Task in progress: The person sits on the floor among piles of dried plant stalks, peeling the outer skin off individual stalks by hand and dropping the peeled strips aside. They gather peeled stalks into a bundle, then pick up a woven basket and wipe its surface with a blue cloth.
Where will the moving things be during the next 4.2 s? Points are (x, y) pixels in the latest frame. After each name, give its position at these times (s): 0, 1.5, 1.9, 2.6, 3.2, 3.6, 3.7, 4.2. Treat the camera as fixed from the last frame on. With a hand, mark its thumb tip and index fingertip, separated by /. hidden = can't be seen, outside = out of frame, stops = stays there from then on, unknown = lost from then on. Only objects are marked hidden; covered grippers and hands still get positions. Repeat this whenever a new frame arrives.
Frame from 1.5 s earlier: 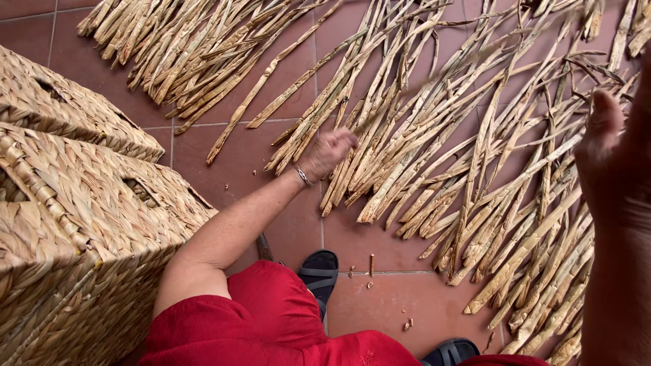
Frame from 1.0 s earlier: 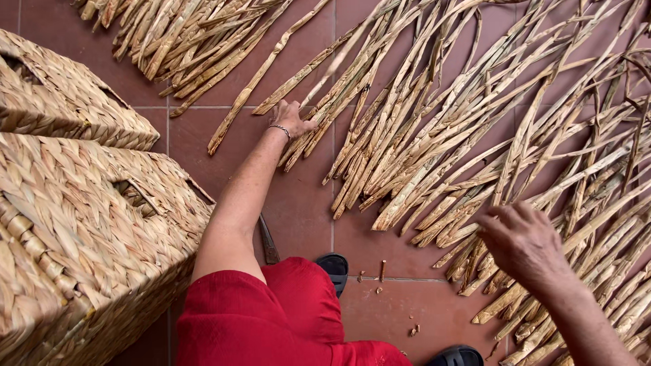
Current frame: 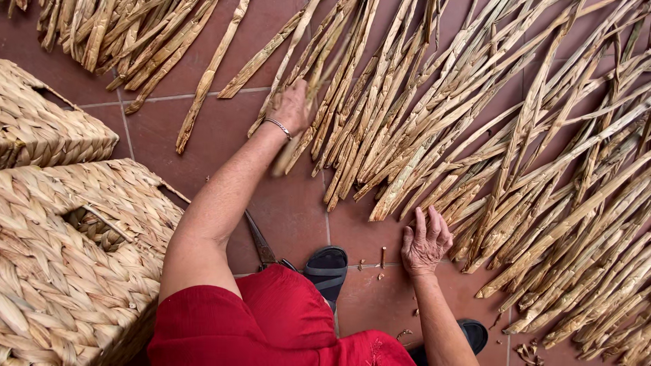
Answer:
small bunch of dried stalks: (317, 71) (303, 59) stops
left hand: (302, 113)/(303, 98) (335, 175)/(326, 173) (346, 157)/(343, 154) (203, 115)/(188, 93) (280, 74)/(260, 50) (285, 85)/(269, 57) (290, 86)/(280, 60) (362, 211)/(363, 208)
right hand: (406, 223)/(419, 204) (404, 229)/(417, 209) (406, 226)/(419, 206) (406, 218)/(419, 199) (403, 212)/(417, 192) (400, 202)/(414, 183) (401, 200)/(416, 182) (420, 225)/(420, 205)

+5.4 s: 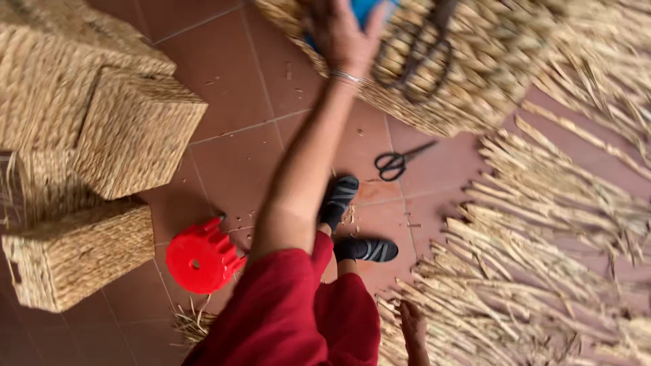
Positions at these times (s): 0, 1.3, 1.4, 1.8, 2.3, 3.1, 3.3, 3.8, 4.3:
blue cloth: hidden (332, 248) (323, 251) (280, 250) (249, 235) (246, 128) (247, 128) (238, 94) outside
red plastic stool: (201, 258) (157, 247) (161, 246) (166, 246) (169, 192) outside outside outside outside
right hand: (400, 294)/(400, 290) (332, 236)/(337, 240) (322, 242)/(327, 248) (275, 241)/(282, 249) (246, 237)/(250, 238) (224, 130)/(244, 131) (222, 125)/(239, 128) (214, 88)/(242, 93) outside

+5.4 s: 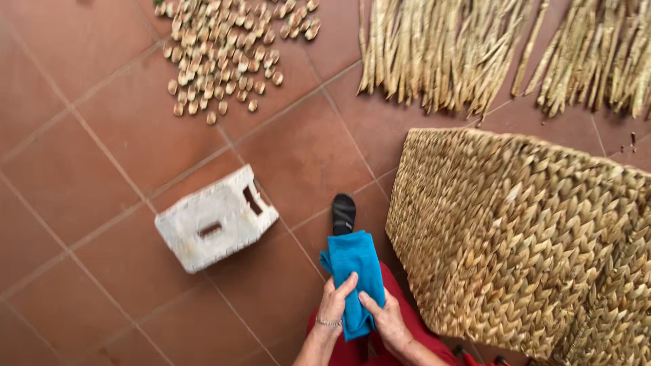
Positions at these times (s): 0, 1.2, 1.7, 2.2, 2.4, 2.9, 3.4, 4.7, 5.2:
blue cloth: (355, 278) (529, 275) hidden hidden hidden hidden hidden hidden hidden
left hand: (354, 275)/(357, 265) (303, 128)/(307, 129) (323, 81)/(325, 84) (327, 35)/(329, 25) (343, 13)/(342, 3) outside outside unknown
right hand: (363, 294)/(360, 283) (407, 211)/(415, 202) (419, 110)/(420, 109) (389, 99)/(391, 97) (382, 85)/(385, 77) (368, 74)/(360, 62) (361, 63)/(367, 61) (367, 58)/(372, 55) (368, 59)/(372, 56)

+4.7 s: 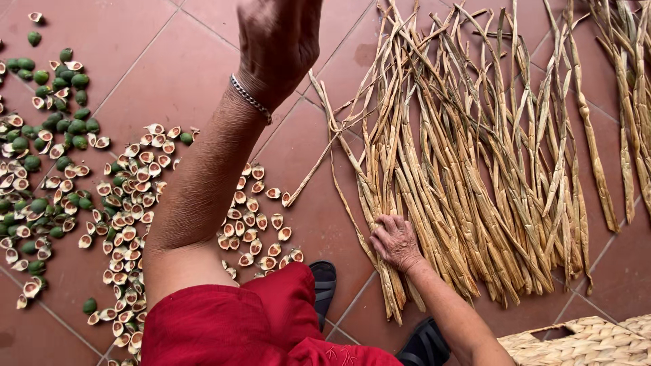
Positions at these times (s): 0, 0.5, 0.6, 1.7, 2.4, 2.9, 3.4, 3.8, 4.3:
pair of thin pale strips: hidden (242, 42) (230, 45) (231, 69) stops
thin curly dried stalk: (328, 150) (328, 150) (328, 150) (335, 141) (351, 147) (367, 154) (350, 176) (347, 177) (347, 169)
right hand: (372, 239)/(377, 233) (373, 240)/(378, 236) (375, 241)/(378, 236) (374, 228)/(378, 224) (363, 201)/(361, 198) (368, 230)/(370, 234) (408, 208)/(398, 208) (386, 203)/(384, 203) (383, 231)/(379, 218)

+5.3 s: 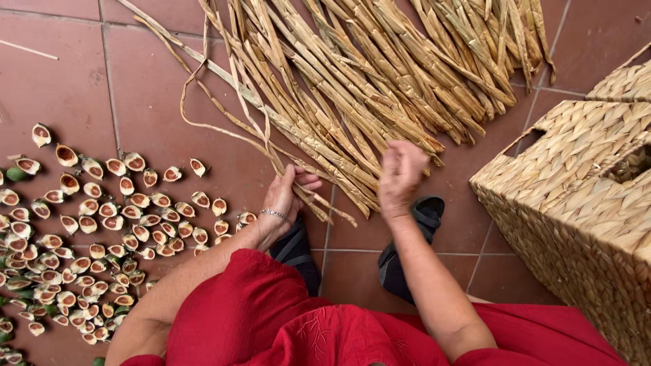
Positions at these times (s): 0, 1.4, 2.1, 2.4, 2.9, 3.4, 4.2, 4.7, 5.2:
bundle of pale dried stalks: (300, 112) (264, 94) (232, 81) (212, 76) outside outside outside outside outside
thin curly dried stalk: (254, 142) (199, 105) (176, 102) hidden hidden hidden hidden hidden hidden
left hand: (290, 165)/(300, 170) (302, 148)/(300, 141) (291, 147)/(295, 144) (265, 149)/(270, 150) (109, 111)/(106, 84) outside outside outside outside
right hand: (388, 152)/(387, 150) (326, 128)/(334, 106) (299, 125)/(286, 121) (328, 53)/(319, 25) outside outside outside outside outside

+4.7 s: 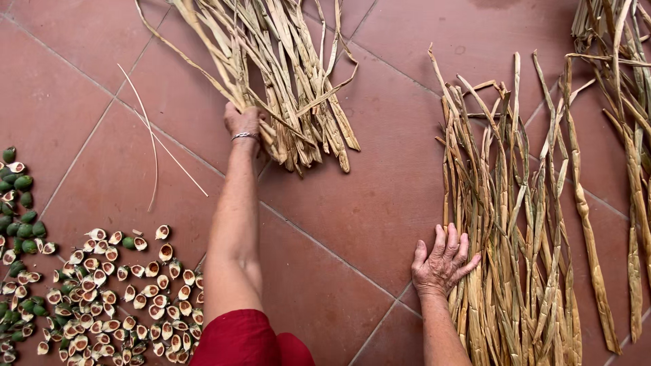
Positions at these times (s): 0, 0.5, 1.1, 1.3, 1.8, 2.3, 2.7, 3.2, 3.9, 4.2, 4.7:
bundle of pale dried stalks: (275, 81) (272, 82) (262, 88) (272, 121) stops
bundle of tan dried stalks: (503, 239) (503, 239) (503, 239) (503, 239) (503, 239) (460, 252) (435, 242) (403, 252) (468, 243) (488, 257) (446, 219)
left hand: (259, 106)/(248, 98) (297, 111)/(288, 92) (286, 165)/(288, 145) (340, 251)/(347, 235) (321, 287)/(343, 260) (359, 284)/(350, 263) (417, 313)/(405, 287) (415, 321)/(413, 299) (448, 339)/(454, 308) outside/(455, 314) (442, 332)/(433, 272)
right hand: (421, 241)/(441, 225) (423, 239)/(443, 223) (419, 242)/(440, 226) (415, 245)/(437, 230) (443, 253)/(445, 245) (538, 295)/(568, 295) (456, 287)/(468, 286) (415, 295)/(396, 287) outside/(503, 301) outside (410, 362)/(433, 285)

